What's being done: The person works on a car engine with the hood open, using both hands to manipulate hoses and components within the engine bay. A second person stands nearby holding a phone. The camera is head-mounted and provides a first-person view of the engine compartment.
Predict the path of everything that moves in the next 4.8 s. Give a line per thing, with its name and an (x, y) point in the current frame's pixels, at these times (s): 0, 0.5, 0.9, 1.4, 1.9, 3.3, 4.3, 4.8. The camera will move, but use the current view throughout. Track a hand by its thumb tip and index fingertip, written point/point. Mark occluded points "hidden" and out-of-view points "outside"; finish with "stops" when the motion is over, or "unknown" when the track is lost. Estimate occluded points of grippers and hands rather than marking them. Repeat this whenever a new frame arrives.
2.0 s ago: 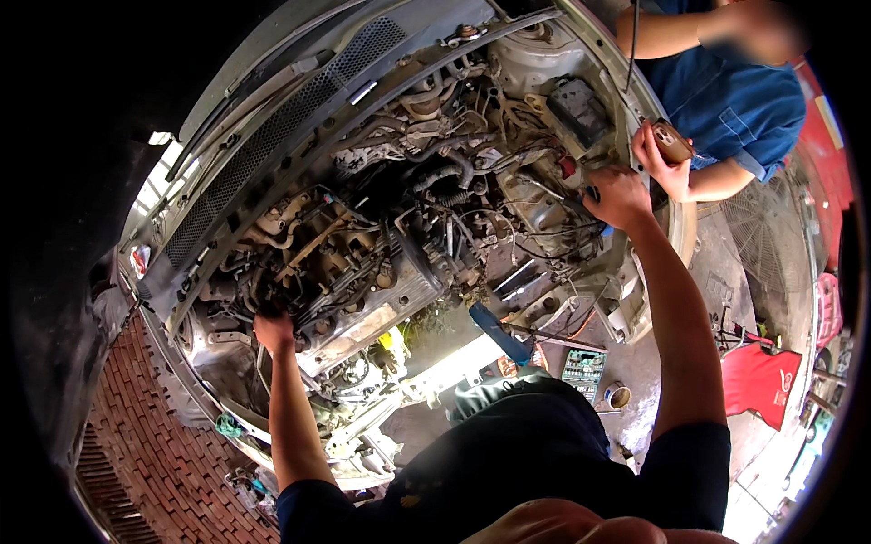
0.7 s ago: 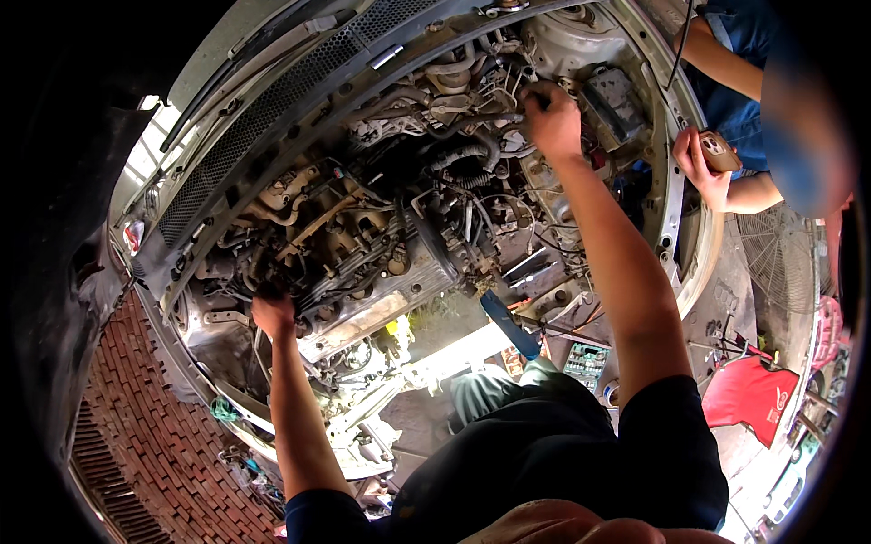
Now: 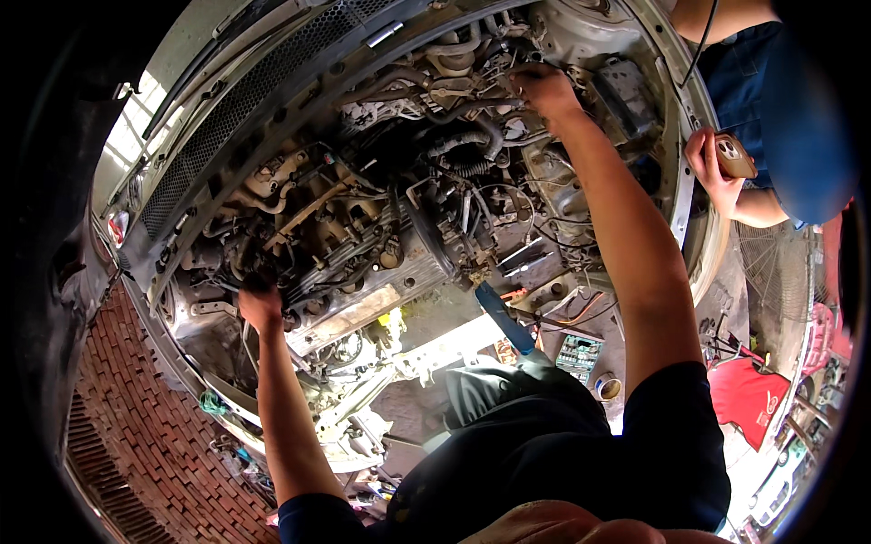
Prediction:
metal pliers: hidden hidden hidden (537, 100) (515, 89) (508, 126) (509, 116) (500, 113)
right hand: (510, 76)/(506, 74) (502, 64)/(504, 60) (506, 121)/(499, 101) (532, 104)/(531, 91) (525, 95)/(527, 82) (495, 138)/(505, 112) (505, 115)/(506, 112) (493, 122)/(501, 110)

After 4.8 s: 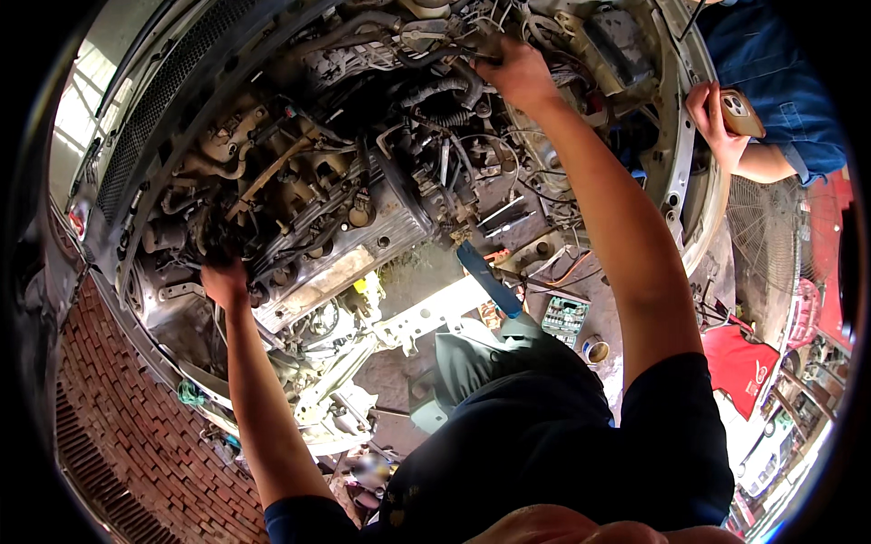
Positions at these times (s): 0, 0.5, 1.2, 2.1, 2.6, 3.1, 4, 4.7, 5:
metal pliers: (482, 57) (487, 44) (482, 46) (482, 59) (482, 58) (470, 59) (475, 39) (481, 49) (476, 49)
right hand: (474, 66)/(483, 54) (487, 48)/(495, 43) (481, 35)/(482, 39) (489, 55)/(480, 71) (484, 51)/(483, 56) (491, 71)/(472, 57) (480, 53)/(477, 36) (486, 48)/(486, 52) (473, 55)/(472, 44)

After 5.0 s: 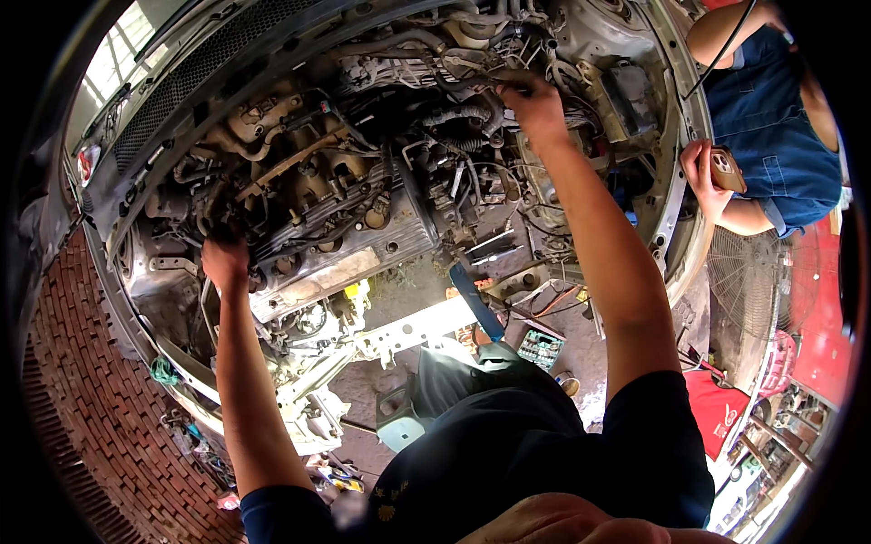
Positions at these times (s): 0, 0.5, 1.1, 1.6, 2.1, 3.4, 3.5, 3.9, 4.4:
metal pliers: (504, 83) (501, 85) (499, 78) (500, 74) (507, 91) (553, 112) (551, 124) (540, 159) (559, 114)
right hand: (500, 88)/(501, 78) (515, 105)/(501, 96) (492, 82)/(498, 83) (496, 90)/(500, 76) (511, 112)/(505, 100) (559, 111)/(560, 108) (555, 128)/(554, 127) (531, 162)/(527, 154) (557, 117)/(552, 107)

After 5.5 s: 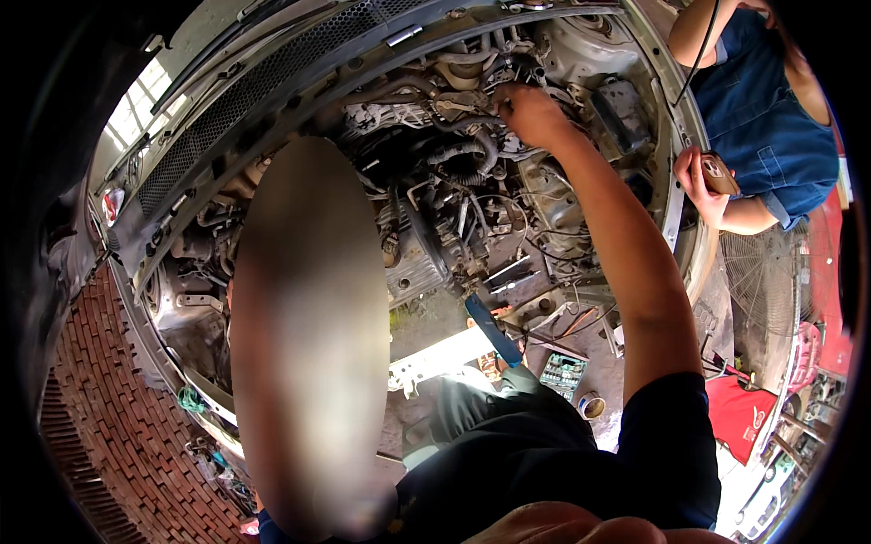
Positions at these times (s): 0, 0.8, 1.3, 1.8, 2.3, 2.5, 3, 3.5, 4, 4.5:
metal pliers: (498, 103) (490, 107) (507, 108) (525, 108) (544, 110) (567, 181) stops
black rubber hose with metal end fitting: (465, 122) (465, 122) (465, 122) (465, 122) (465, 122) (465, 122) (465, 122) (474, 119) (500, 108) (415, 150)
right hand: (501, 109)/(497, 101) (490, 111)/(490, 108) (490, 114)/(489, 114) (484, 114)/(486, 113) (547, 102)/(543, 102) (568, 205)/(569, 214) (653, 395)/(661, 375) (524, 120)/(514, 125) (479, 110)/(480, 106) (388, 196)/(380, 171)

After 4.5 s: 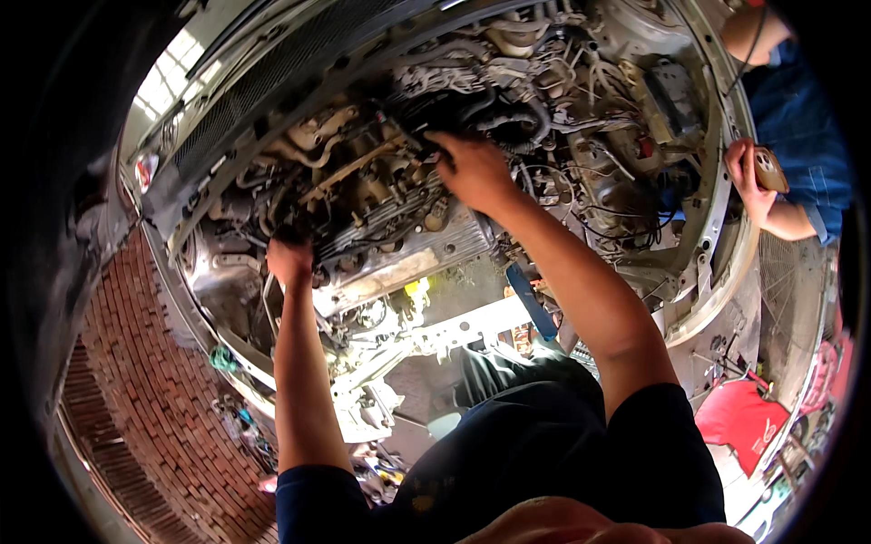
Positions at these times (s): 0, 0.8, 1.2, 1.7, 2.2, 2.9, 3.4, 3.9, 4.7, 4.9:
black rubber hose with metal end fitting: (465, 116) (439, 98) (447, 102) hidden hidden (455, 117) (453, 120) (450, 124) stops
right hand: (437, 160)/(430, 135) (425, 112)/(430, 96) (419, 99)/(410, 103) (421, 107)/(415, 108) (386, 145)/(392, 134) (443, 128)/(446, 120) (440, 126)/(443, 117) (444, 127)/(442, 120) (445, 137)/(437, 120) (443, 136)/(439, 123)

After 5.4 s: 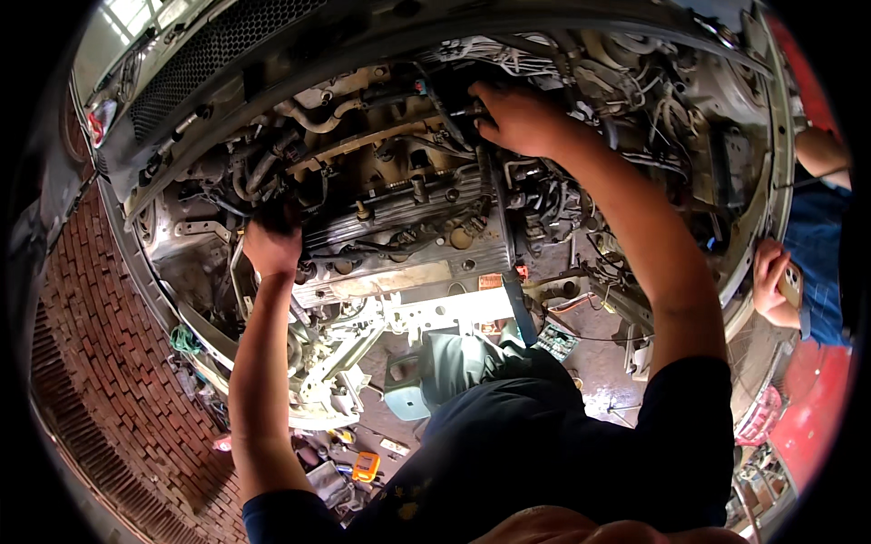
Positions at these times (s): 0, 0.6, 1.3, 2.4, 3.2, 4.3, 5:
black rubber hose with metal end fitting: (486, 110) (512, 113) (509, 103) (521, 107) (540, 122) (674, 304) (674, 304)
left hand: (292, 200)/(285, 206) (291, 186)/(286, 167) (460, 107)/(454, 91) (465, 106)/(454, 91) (468, 111)/(454, 99) (479, 197)/(482, 158) (483, 163)/(467, 140)
right hand: (483, 127)/(479, 97) (667, 309)/(675, 292) (685, 269)/(692, 257) (688, 263)/(695, 255) (693, 263)/(700, 254) (710, 282)/(717, 268) (606, 412)/(609, 407)

